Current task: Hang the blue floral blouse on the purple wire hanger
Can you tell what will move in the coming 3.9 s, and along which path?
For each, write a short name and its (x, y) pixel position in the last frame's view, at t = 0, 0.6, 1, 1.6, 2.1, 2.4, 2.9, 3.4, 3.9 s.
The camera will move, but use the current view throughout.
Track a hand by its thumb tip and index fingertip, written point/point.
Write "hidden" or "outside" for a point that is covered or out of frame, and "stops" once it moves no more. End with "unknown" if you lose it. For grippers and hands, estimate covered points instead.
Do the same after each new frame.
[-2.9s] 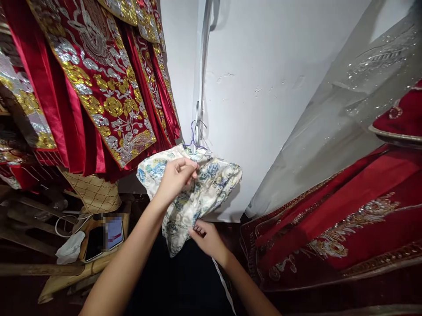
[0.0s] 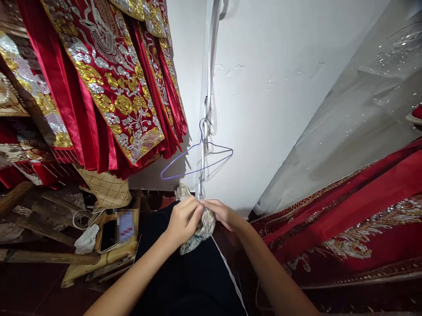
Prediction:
blue floral blouse: (201, 226) (204, 214) (197, 211) (194, 200) (193, 199) (193, 200) (198, 193) (205, 188) (200, 185)
purple wire hanger: (200, 155) (200, 155) (200, 155) (200, 155) (216, 155) (212, 154) (207, 151) (205, 145) (201, 146)
left hand: (204, 209)/(205, 215) (188, 217)/(176, 221) (185, 219)/(187, 214) (157, 185)/(164, 184) (159, 177)/(166, 175) (171, 159)/(175, 159) (174, 158)/(176, 163) (163, 149)/(162, 152) (166, 153)/(166, 157)
right hand: (202, 201)/(199, 209) (230, 181)/(232, 171) (215, 172)/(213, 174) (233, 180)/(237, 182) (229, 182)/(230, 185) (221, 184)/(221, 188) (241, 170)/(247, 149) (250, 167)/(247, 169) (234, 164)/(222, 165)

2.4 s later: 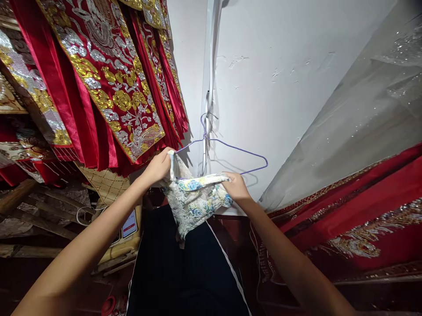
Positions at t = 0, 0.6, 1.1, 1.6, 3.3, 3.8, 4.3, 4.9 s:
blue floral blouse: (194, 197) (200, 190) (207, 185) (202, 182) (196, 201) (205, 185) (209, 187) (196, 187)
purple wire hanger: (214, 151) (209, 147) (207, 142) (203, 142) (206, 165) (216, 146) (211, 140) (211, 140)
left hand: (172, 156)/(176, 156) (175, 155)/(177, 160) (164, 146)/(162, 149) (167, 150)/(167, 154) unknown
right hand: (223, 181)/(223, 185) (244, 166)/(250, 145) (253, 163)/(250, 165) (237, 161)/(224, 162) (259, 167)/(254, 171) (258, 156)/(253, 161) (264, 181)/(268, 178) (206, 208)/(211, 223)

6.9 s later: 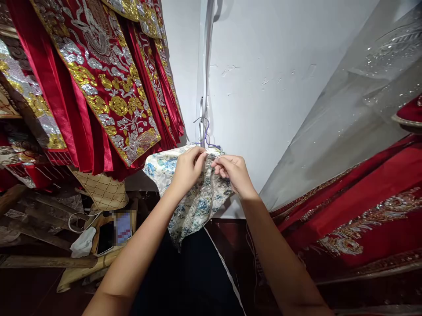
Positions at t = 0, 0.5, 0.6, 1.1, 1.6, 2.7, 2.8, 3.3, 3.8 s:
blue floral blouse: (196, 193) (197, 196) (197, 195) (197, 195) (198, 184) (199, 210) (196, 206) (186, 212) (189, 205)
left hand: (208, 153)/(210, 153) (207, 161)/(208, 164) (207, 162)/(208, 164) (200, 152)/(201, 155) (159, 185)/(161, 191) (191, 210)/(182, 218) (186, 208)/(179, 215) (165, 225)/(159, 229) (157, 194)/(154, 197)
right hand: (218, 158)/(213, 165) (210, 165)/(209, 173) (209, 166)/(209, 174) (205, 173)/(204, 180) (210, 200)/(209, 209) (220, 178)/(216, 165) (213, 171)/(211, 158) (206, 179)/(207, 163) (222, 183)/(226, 184)

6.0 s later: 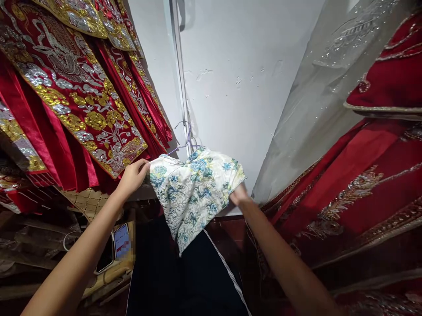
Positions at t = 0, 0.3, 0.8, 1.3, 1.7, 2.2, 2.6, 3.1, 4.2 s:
blue floral blouse: (193, 191) (192, 187) (185, 216) (162, 229) (172, 191) (186, 189) (189, 186) (186, 186) (188, 194)
purple wire hanger: (189, 149) (186, 146) (160, 168) (154, 205) (156, 154) (170, 161) (167, 156) stops
left hand: (151, 166)/(152, 168) (144, 164)/(145, 159) (168, 170)/(170, 162) (152, 211)/(159, 195) (147, 181)/(149, 168) (181, 196)/(183, 191) (186, 210)/(186, 217) (195, 214)/(203, 214) (183, 165)/(178, 159)

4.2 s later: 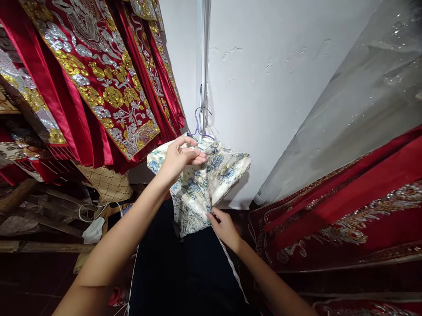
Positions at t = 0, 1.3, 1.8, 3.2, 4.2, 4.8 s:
blue floral blouse: (200, 183) (194, 186) (203, 175) (195, 212) (187, 198) (187, 193)
left hand: (200, 152)/(195, 146) (198, 165)/(194, 141) (196, 187)/(200, 173) (200, 198)/(206, 190) (158, 198)/(148, 206) (158, 181)/(157, 185)
right hand: (208, 214)/(212, 221) (199, 159)/(207, 170) (227, 142)/(245, 156) (201, 178)/(189, 183) (210, 168)/(208, 163) (217, 168)/(224, 174)

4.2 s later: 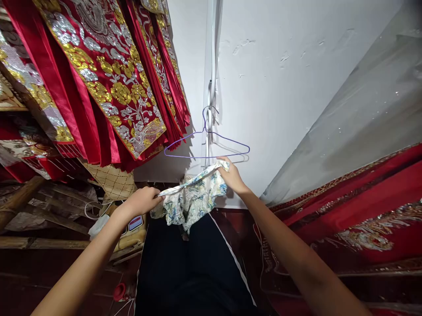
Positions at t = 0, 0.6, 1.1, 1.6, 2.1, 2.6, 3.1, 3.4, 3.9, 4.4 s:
blue floral blouse: (194, 197) (195, 192) (202, 190) (193, 192) (202, 190) (216, 176) (210, 175) (211, 168) (154, 235) (210, 174)
purple wire hanger: (206, 143) (206, 143) (206, 143) (210, 145) (212, 143) (209, 133) (205, 136) (178, 130) (173, 180) (233, 131)
left hand: (165, 197)/(155, 205) (166, 180)/(164, 184) (172, 163)/(170, 169) (165, 155)/(169, 147) (175, 148)/(181, 146) (170, 142)/(172, 139) (173, 145)/(174, 146) (172, 139)/(168, 146) (205, 154)/(212, 176) (171, 169)/(184, 173)
right hand: (218, 167)/(215, 162) (226, 166)/(233, 172) (226, 168)/(232, 175) (210, 170)/(214, 177) (236, 164)/(250, 141) unknown

